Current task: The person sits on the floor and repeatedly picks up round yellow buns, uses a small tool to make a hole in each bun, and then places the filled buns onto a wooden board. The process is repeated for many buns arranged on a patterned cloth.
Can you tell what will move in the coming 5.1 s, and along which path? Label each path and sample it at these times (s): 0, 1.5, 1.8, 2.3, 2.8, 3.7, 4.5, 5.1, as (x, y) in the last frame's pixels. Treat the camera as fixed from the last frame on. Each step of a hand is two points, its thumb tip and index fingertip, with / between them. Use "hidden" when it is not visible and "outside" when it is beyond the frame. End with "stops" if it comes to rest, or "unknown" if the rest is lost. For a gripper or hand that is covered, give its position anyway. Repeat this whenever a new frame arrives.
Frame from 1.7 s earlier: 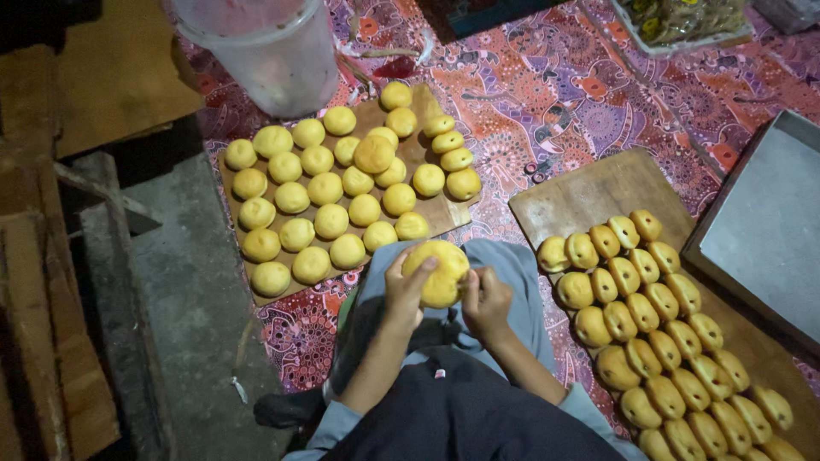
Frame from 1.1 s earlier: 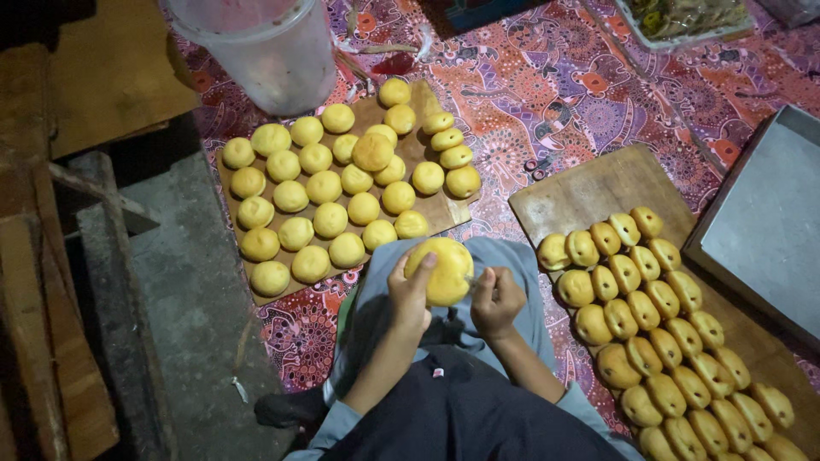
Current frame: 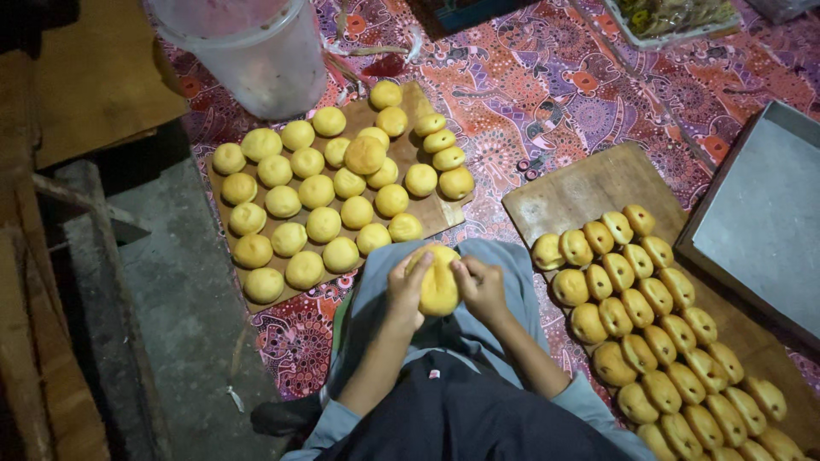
large yellow bun: (436, 280) (437, 251) (447, 223) (434, 224) stops
small yellow bun: (420, 179) (420, 179) (420, 179) (420, 179) (424, 192) (417, 282) (436, 295) (436, 295)
small thin metal tool: hidden hidden (462, 295) (470, 287) (460, 289) (440, 293) (463, 297) (464, 281)
left hand: (429, 256)/(436, 247) (447, 282)/(430, 223) (446, 245)/(447, 200) (437, 200)/(416, 168) (429, 194)/(411, 178) (415, 269)/(416, 253) (437, 278)/(434, 265) (444, 278)/(443, 268)
right hand: (454, 263)/(457, 276) (502, 271)/(503, 282) (473, 290)/(479, 296) (476, 282)/(480, 289) (469, 286)/(474, 292) (453, 291)/(459, 299) (471, 284)/(469, 294) (458, 275)/(458, 280)

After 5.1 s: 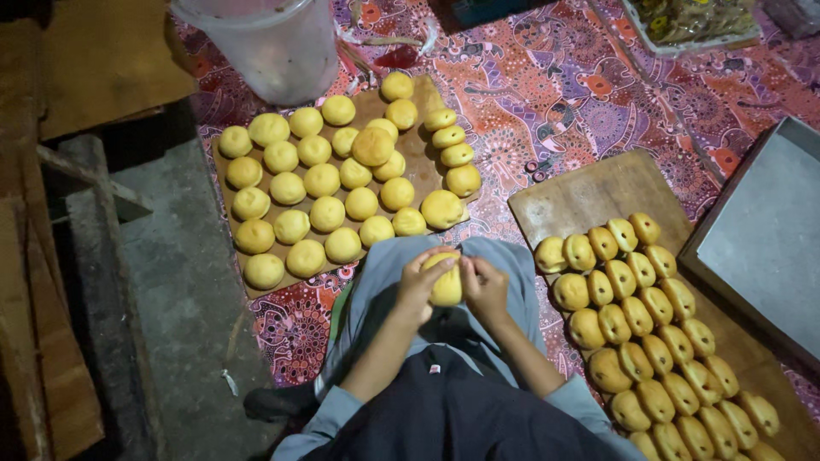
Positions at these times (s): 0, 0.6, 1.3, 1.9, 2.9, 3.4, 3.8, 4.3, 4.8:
small yellow bun: (443, 278) (440, 245) (437, 180) (431, 186) stops
large golden-brown bun: (373, 146) (373, 146) (373, 146) (396, 163) (416, 273) (434, 284) (445, 284) (440, 287) (438, 286)
small thin metal tool: (471, 266) (471, 255) (469, 251) (467, 258) (446, 285) hidden hidden hidden hidden
left hand: (451, 262)/(451, 252) (442, 270)/(443, 229) (433, 189)/(435, 169) (400, 161)/(376, 146) (418, 266)/(411, 239) (435, 266)/(429, 248) (437, 264)/(435, 253) (440, 269)/(438, 259) (420, 259)/(429, 258)
right hand: (466, 260)/(465, 265) (490, 238)/(490, 249) (483, 243)/(486, 254) (483, 248)/(486, 260) (464, 275)/(469, 284) (469, 270)/(469, 287) (481, 268)/(476, 279) (470, 263)/(467, 273) (457, 262)/(459, 276)

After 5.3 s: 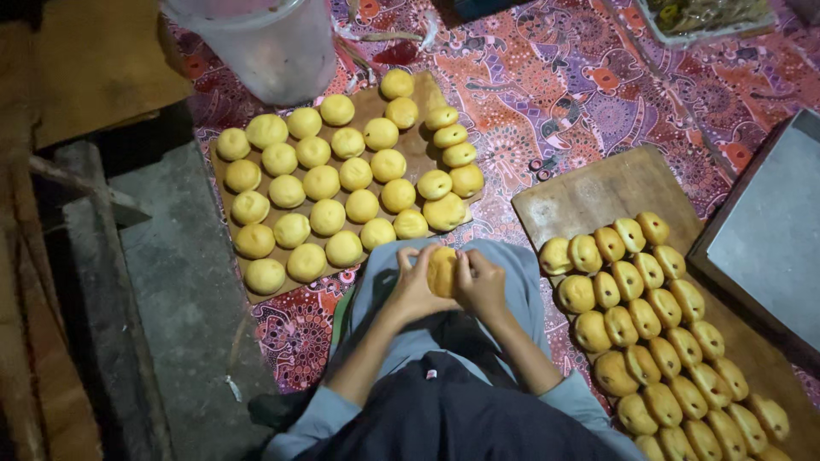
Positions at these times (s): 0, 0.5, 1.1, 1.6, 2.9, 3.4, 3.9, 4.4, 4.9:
large golden-brown bun: (443, 271) (421, 180) (421, 172) stops
golden yellow bun: (401, 113) (401, 113) (401, 113) (407, 108) (419, 282) (442, 300) (430, 304) (436, 283) (412, 164)
small thin metal tool: hidden hidden (466, 247) (465, 247) (446, 291) hidden hidden hidden hidden
left hand: (454, 303)/(433, 241) (424, 197)/(424, 162) (417, 145)/(422, 137) (409, 119)/(390, 104) (426, 270)/(422, 245) (455, 278)/(452, 260) (426, 267)/(438, 263) (458, 316)/(433, 258) (413, 183)/(413, 152)
right hand: (459, 253)/(462, 265) (480, 260)/(484, 271) (480, 243)/(481, 253) (479, 242)/(479, 252) (465, 281)/(469, 289) (471, 270)/(474, 285) (447, 270)/(448, 279) (444, 259)/(453, 268) (465, 271)/(472, 282)

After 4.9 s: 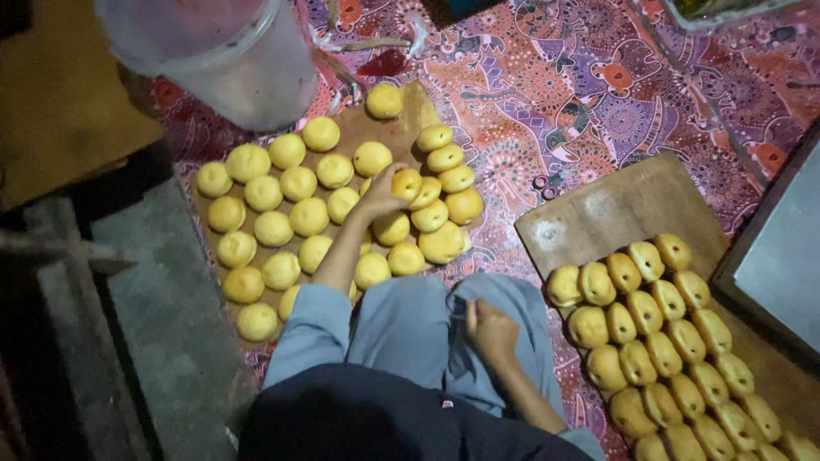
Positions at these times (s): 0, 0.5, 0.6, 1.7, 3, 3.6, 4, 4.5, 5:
golden yellow bun: (406, 184) (411, 163) (404, 174) stops
round yellow bun: (384, 101) (384, 101) (384, 101) (377, 98) (424, 345) (437, 360) (430, 360) (441, 321) (400, 153)
small thin metal tool: hidden (456, 289) (456, 289) hidden hidden hidden hidden hidden (457, 312)
left hand: (409, 202)/(406, 167) (406, 170)/(416, 152) (401, 143)/(404, 138) (378, 99)/(356, 99) (431, 340)/(425, 315) (432, 348)/(431, 329) (421, 335)/(429, 321) (454, 351)/(440, 294) (402, 170)/(401, 142)
right hand: (470, 298)/(477, 308) (467, 282)/(471, 290) (467, 281)/(471, 287) (467, 283)/(472, 291) (448, 342)/(454, 349) (465, 348)/(469, 358) (446, 337)/(450, 349) (458, 306)/(465, 315) (468, 306)/(475, 318)

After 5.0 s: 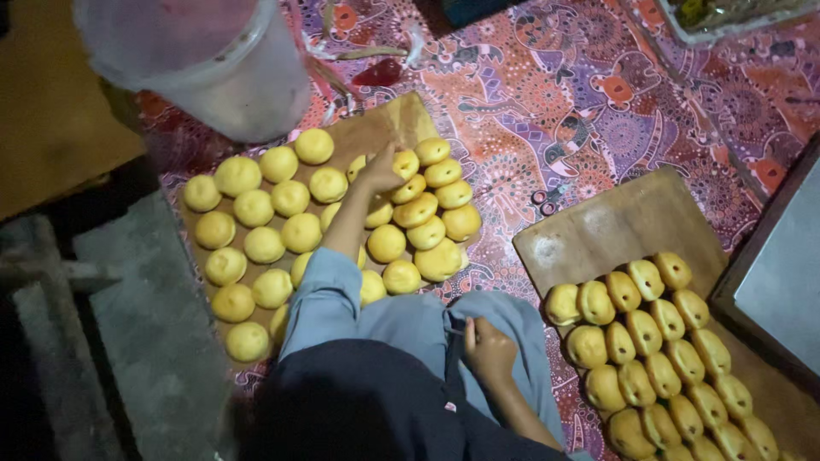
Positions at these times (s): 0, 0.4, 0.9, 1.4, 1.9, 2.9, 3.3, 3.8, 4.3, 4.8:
round yellow bun: (401, 277) (401, 277) (401, 277) (401, 277) (401, 277) (386, 342) (385, 390) (414, 406) (422, 380) (431, 352)
small thin metal tool: (457, 327) (461, 318) (457, 318) (458, 313) (458, 308) (419, 371) (418, 418) (439, 385) hidden hidden
left hand: (404, 181)/(403, 153) (400, 170)/(406, 144) (368, 180)/(366, 164) (436, 145)/(432, 122) (404, 191)/(400, 199) (359, 343)/(363, 326) (358, 390)/(371, 361) (412, 395)/(419, 377) (412, 359)/(418, 347) (442, 377)/(423, 329)
right hand: (468, 321)/(475, 333) (470, 310)/(475, 321) (469, 309)/(474, 320) (469, 307)/(473, 315) (470, 305)/(474, 314) (438, 376)/(444, 374) (437, 416)/(444, 416) (442, 382)/(445, 393) (433, 357)/(436, 371) (448, 334)/(456, 344)

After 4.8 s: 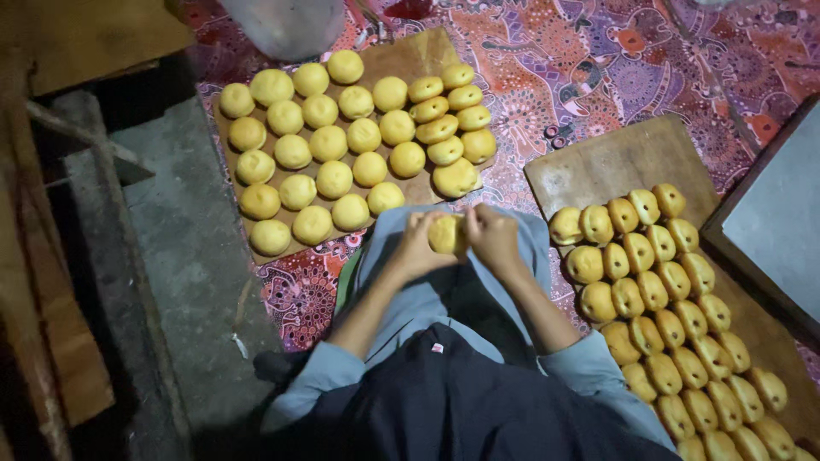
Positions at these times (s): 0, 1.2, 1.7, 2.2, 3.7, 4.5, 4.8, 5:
round yellow bun: (447, 234) (423, 190) stops
round yellow bun: (407, 159) (407, 158) (408, 161) (425, 226) (449, 254) (448, 243) (429, 217) (413, 173)
small thin metal tool: hidden (516, 250) (509, 239) (468, 235) hidden hidden (477, 227) (480, 229)
left hand: (455, 258)/(442, 214) (413, 161)/(387, 142) (403, 154)/(395, 146) (406, 211)/(418, 194) (432, 233)/(441, 228) (468, 245)/(450, 218) (437, 238)/(432, 198) (417, 189)/(414, 156)
right hand: (466, 209)/(472, 221) (536, 233)/(534, 240) (515, 230)/(515, 237) (491, 239)/(494, 241) (476, 237)/(477, 249) (474, 220)/(473, 229) (500, 212)/(499, 223) (492, 225)/(494, 236)

